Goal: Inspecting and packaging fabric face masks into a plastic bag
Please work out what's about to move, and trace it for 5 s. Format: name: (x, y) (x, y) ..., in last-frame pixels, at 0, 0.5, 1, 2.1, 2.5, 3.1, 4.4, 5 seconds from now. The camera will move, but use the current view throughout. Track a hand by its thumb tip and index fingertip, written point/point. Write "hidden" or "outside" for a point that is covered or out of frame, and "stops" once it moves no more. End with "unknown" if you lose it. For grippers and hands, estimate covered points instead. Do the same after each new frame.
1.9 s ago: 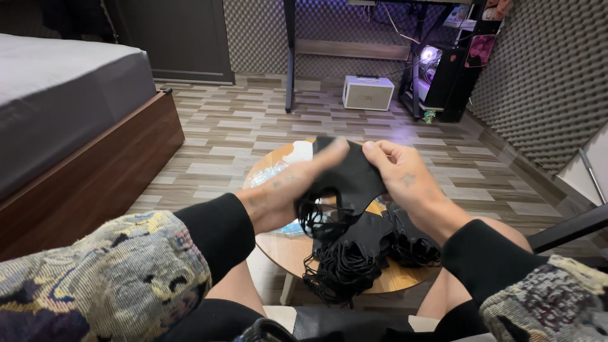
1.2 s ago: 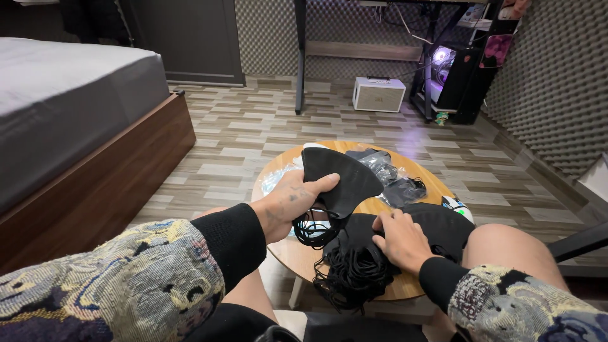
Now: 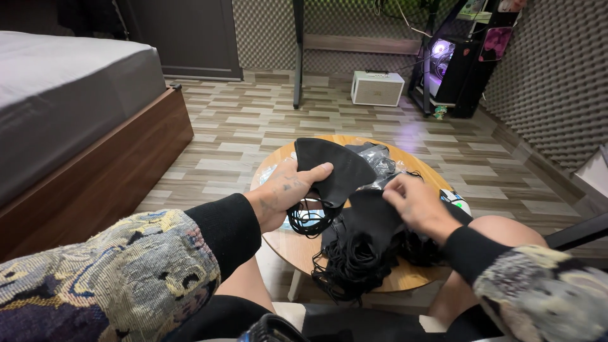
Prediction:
stack of black fabric masks: (333, 171) (321, 161) (343, 179) (365, 168) (362, 166) (350, 166) (334, 165) (333, 165)
black fabric mask: (371, 217) (390, 212) (357, 180) hidden hidden hidden hidden hidden
black fabric mask: hidden hidden hidden (374, 231) (374, 231) (374, 231) (374, 231) (385, 204)
left hand: (330, 165)/(325, 177) (332, 160)/(330, 171) (344, 181)/(348, 189) (342, 122)/(344, 123) (340, 118)/(343, 118) (357, 166)/(355, 174) (338, 162)/(333, 169) (337, 161)/(331, 169)
right hand: (384, 194)/(386, 192) (381, 175)/(383, 182) (362, 159)/(369, 157) (378, 145)/(372, 159) (373, 143)/(365, 156) (378, 134)/(363, 148) (383, 220)/(389, 211) (405, 185)/(400, 180)

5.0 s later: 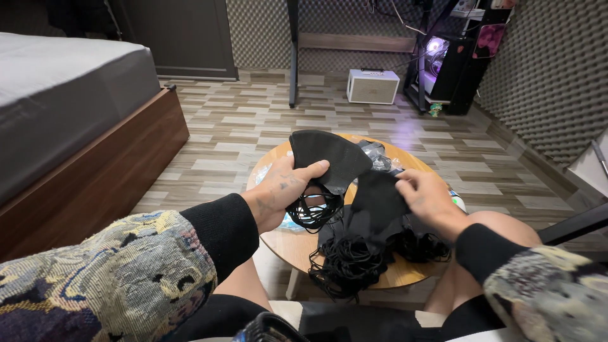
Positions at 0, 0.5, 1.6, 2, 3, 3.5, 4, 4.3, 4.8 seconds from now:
stack of black fabric masks: (328, 163) (327, 164) (344, 171) (349, 172) (355, 169) (345, 170) (337, 172) stops
black fabric mask: (378, 201) (433, 207) (354, 164) (362, 167) hidden hidden hidden hidden hidden
black fabric mask: hidden (364, 230) (364, 230) (364, 230) (364, 230) (364, 230) (364, 230) (364, 230) (362, 214)
left hand: (331, 160)/(326, 168) (328, 166)/(331, 171) (354, 171)/(349, 179) (350, 140)/(359, 171) (330, 117)/(338, 123) (347, 163)/(343, 177) (333, 165)/(331, 178) stops
right hand: (401, 183)/(395, 178) (416, 180)/(418, 194) (367, 151)/(370, 148) (369, 147)/(375, 141) (368, 145)/(362, 161) (386, 143)/(367, 153) (374, 228)/(378, 215) (373, 230)/(378, 212) (378, 207)/(382, 202)

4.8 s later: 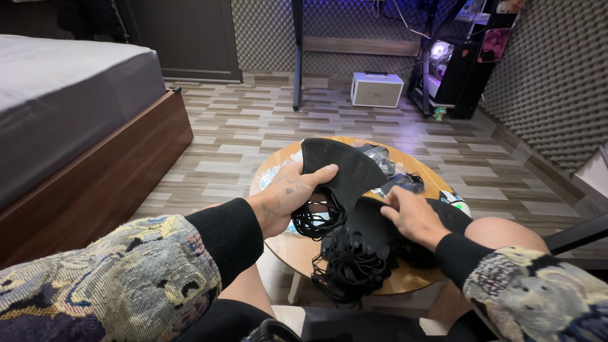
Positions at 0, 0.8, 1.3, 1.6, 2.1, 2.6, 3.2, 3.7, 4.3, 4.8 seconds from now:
stack of black fabric masks: (340, 173) (325, 168) (342, 181) (344, 182) (356, 177) (360, 181) (361, 178) (349, 176) (347, 174) (344, 174)
black fabric mask: (372, 222) (419, 214) (360, 185) (361, 186) (370, 182) hidden hidden hidden hidden hidden
left hand: (341, 166)/(336, 179) (328, 168)/(326, 173) (355, 176)/(351, 185) (356, 173)/(351, 186) (355, 159)/(357, 177) (343, 137)/(347, 134) (351, 137)/(360, 153) (351, 174)/(348, 181) (345, 173)/(343, 179) (343, 173)/(339, 179)
right hand: (383, 211)/(387, 206) (399, 168)/(398, 185) (362, 152)/(366, 154) (362, 151)/(368, 155) (367, 143)/(366, 146) (370, 157)/(365, 168) (367, 147)/(361, 158) (393, 143)/(373, 165) (377, 236)/(383, 217) (377, 235)/(383, 215)

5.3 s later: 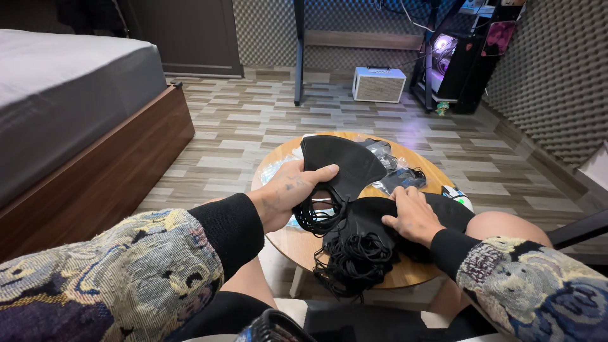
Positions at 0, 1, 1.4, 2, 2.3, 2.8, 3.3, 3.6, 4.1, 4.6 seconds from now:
stack of black fabric masks: (340, 169) (326, 156) (346, 168) (358, 171) (361, 170) (361, 169) (365, 169) (366, 167) (345, 169) (333, 168)
black fabric mask: (371, 219) (386, 185) (364, 166) (372, 171) hidden hidden hidden hidden hidden hidden
left hand: (340, 166)/(336, 173) (338, 164)/(336, 168) (354, 170)/(351, 176) (351, 150)/(355, 165) (351, 135)/(354, 153) (337, 122)/(344, 122) (340, 117)/(350, 120) (344, 116)/(351, 132) (350, 163)/(342, 177) (336, 161)/(329, 175)
right hand: (384, 220)/(394, 203) (379, 161)/(373, 161) (367, 152)/(375, 151) (369, 143)/(365, 148) (376, 147)/(370, 149) (366, 145)/(363, 161) (372, 148)/(364, 154) (378, 146)/(370, 152) (386, 145)/(372, 159) (367, 231)/(375, 212)

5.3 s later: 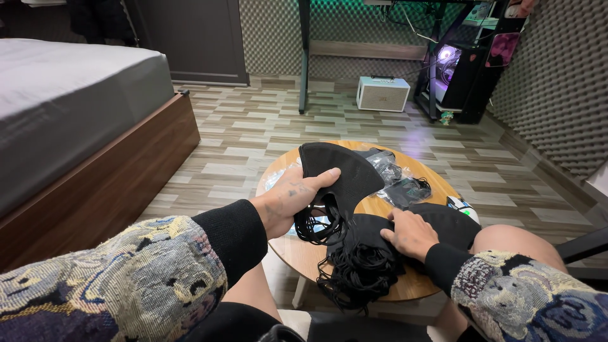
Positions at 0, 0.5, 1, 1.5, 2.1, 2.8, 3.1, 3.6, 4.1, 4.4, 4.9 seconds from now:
stack of black fabric masks: (339, 177) (338, 176) (336, 177) (322, 177) (341, 179) (358, 177) (367, 172) (364, 173) (367, 173) (363, 174) (344, 171)
black fabric mask: (369, 234) (371, 232) (377, 226) (418, 201) (350, 175) (360, 175) hidden hidden hidden hidden hidden
left hand: (343, 170)/(335, 183) (341, 170)/(331, 182) (340, 170)/(328, 181) (323, 171)/(326, 176) (352, 176)/(348, 184) (359, 147)/(360, 165) (342, 118)/(342, 120) (337, 121)/(346, 126) (362, 131)/(370, 151) (375, 167)/(369, 176) (341, 165)/(335, 172)
right hand: (383, 232)/(390, 218) (387, 229)/(396, 218) (394, 214)/(398, 208) (426, 171)/(423, 186) (364, 156)/(373, 160) (371, 145)/(368, 156) (383, 147)/(377, 158) (379, 149)/(370, 163) (384, 146)/(376, 157) (380, 145)/(372, 156) (385, 229)/(392, 216)

